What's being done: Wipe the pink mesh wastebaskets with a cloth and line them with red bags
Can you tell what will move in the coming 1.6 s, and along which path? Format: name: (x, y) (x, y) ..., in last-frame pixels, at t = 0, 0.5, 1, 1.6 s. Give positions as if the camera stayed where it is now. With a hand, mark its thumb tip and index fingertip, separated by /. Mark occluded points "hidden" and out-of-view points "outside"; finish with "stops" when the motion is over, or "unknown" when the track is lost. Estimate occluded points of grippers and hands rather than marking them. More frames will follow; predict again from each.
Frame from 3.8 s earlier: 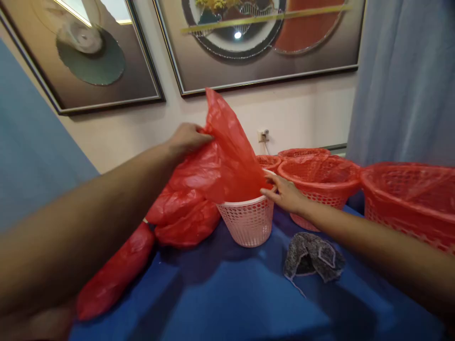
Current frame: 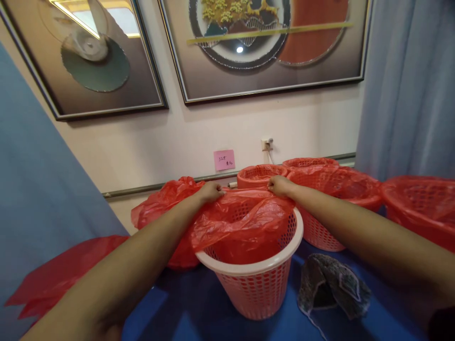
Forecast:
right hand: (264, 192)/(267, 189) (259, 186)/(262, 183) (264, 181)/(264, 181) (309, 224)/(303, 222)

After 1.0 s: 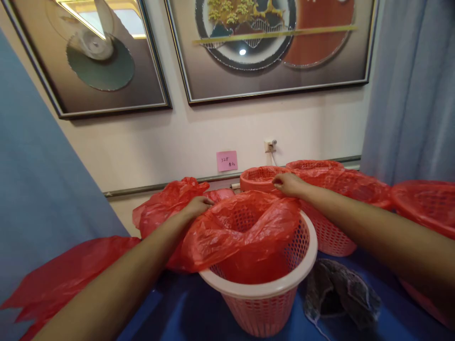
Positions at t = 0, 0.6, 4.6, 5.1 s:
red plastic bag: (242, 235) (253, 232) (256, 240) (249, 242)
left hand: (216, 195)/(215, 195) (221, 266)/(226, 249) unknown
right hand: (269, 182)/(269, 182) (319, 227)/(313, 225) (293, 262)/(293, 270) (289, 272)/(294, 277)

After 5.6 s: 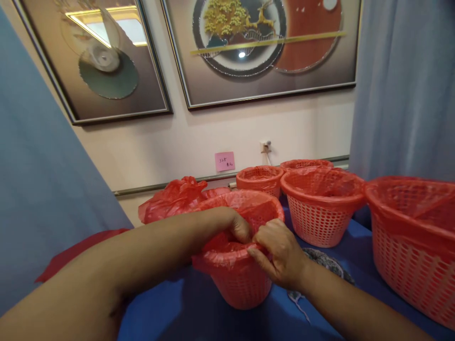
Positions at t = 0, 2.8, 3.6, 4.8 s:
pink mesh wastebasket: (240, 260) (249, 240) (256, 211) (240, 216)
red plastic bag: (238, 227) (242, 221) (251, 192) (234, 195)
left hand: (254, 235)/(263, 229) (219, 253)/(221, 224) (240, 218)/(232, 228) (235, 214)/(233, 209)
right hand: (250, 249)/(260, 255) (334, 299)/(300, 310) (298, 264)/(294, 271) (296, 274)/(293, 280)

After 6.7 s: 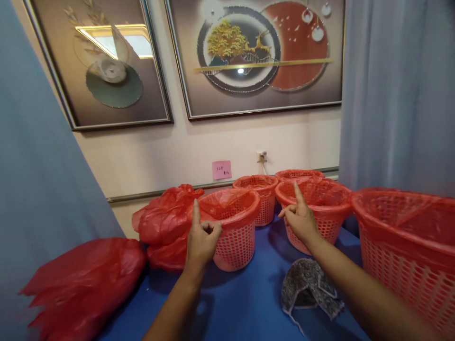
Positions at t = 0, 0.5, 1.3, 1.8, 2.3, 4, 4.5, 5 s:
pink mesh wastebasket: (231, 232) (231, 232) (240, 226) (244, 233) (260, 247) (268, 253) (271, 245) (276, 244)
red plastic bag: (227, 207) (227, 207) (232, 202) (239, 208) (255, 219) (235, 207) hidden hidden
left hand: (220, 221)/(193, 202) (223, 226)/(200, 205) (241, 223)/(239, 206) (243, 228)/(243, 224) (261, 253)/(269, 246) (204, 171)/(201, 179) unknown
right hand: (286, 213)/(296, 184) (286, 272)/(287, 242) (286, 280)/(279, 253) (288, 274)/(282, 253) (292, 260)/(294, 237) (277, 263)/(277, 260) (283, 267)/(282, 262) (289, 276)/(288, 271)

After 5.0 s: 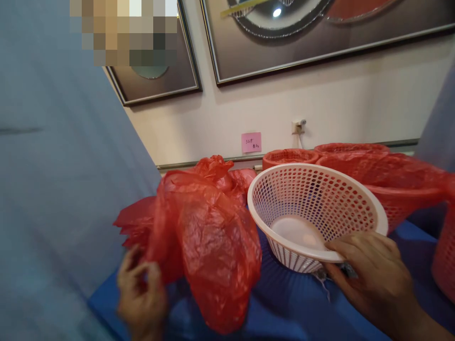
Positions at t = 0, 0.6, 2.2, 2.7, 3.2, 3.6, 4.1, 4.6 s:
pink mesh wastebasket: (311, 218) (307, 217) (295, 220) (286, 209) (285, 207) (297, 206) (297, 203) (287, 211)
red plastic bag: hidden (222, 247) (213, 262) stops
bundle of folded red bags: (139, 223) (139, 223) (139, 223) (141, 226) (212, 139) (285, 194) (287, 192) (283, 184)
right hand: (328, 253)/(327, 249) (329, 257)/(329, 251) (323, 270)/(320, 265) (309, 246)/(308, 244) (290, 229)/(292, 232) (290, 222)/(293, 225) (290, 226)/(292, 229) (311, 226)/(318, 208)

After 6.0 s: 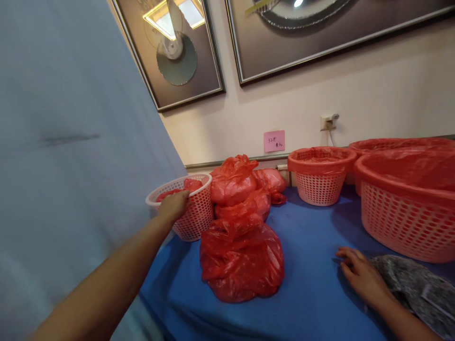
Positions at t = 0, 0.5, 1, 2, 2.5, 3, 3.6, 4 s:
pink mesh wastebasket with red liner: outside outside outside outside outside (376, 223) (331, 216) (340, 216)
left hand: (190, 201)/(188, 202) (183, 204)/(182, 207) (184, 199)/(182, 199) (321, 262)/(327, 266) (322, 270)/(329, 273) (291, 246)/(288, 235) (302, 240)/(308, 232) (317, 224)/(323, 222)

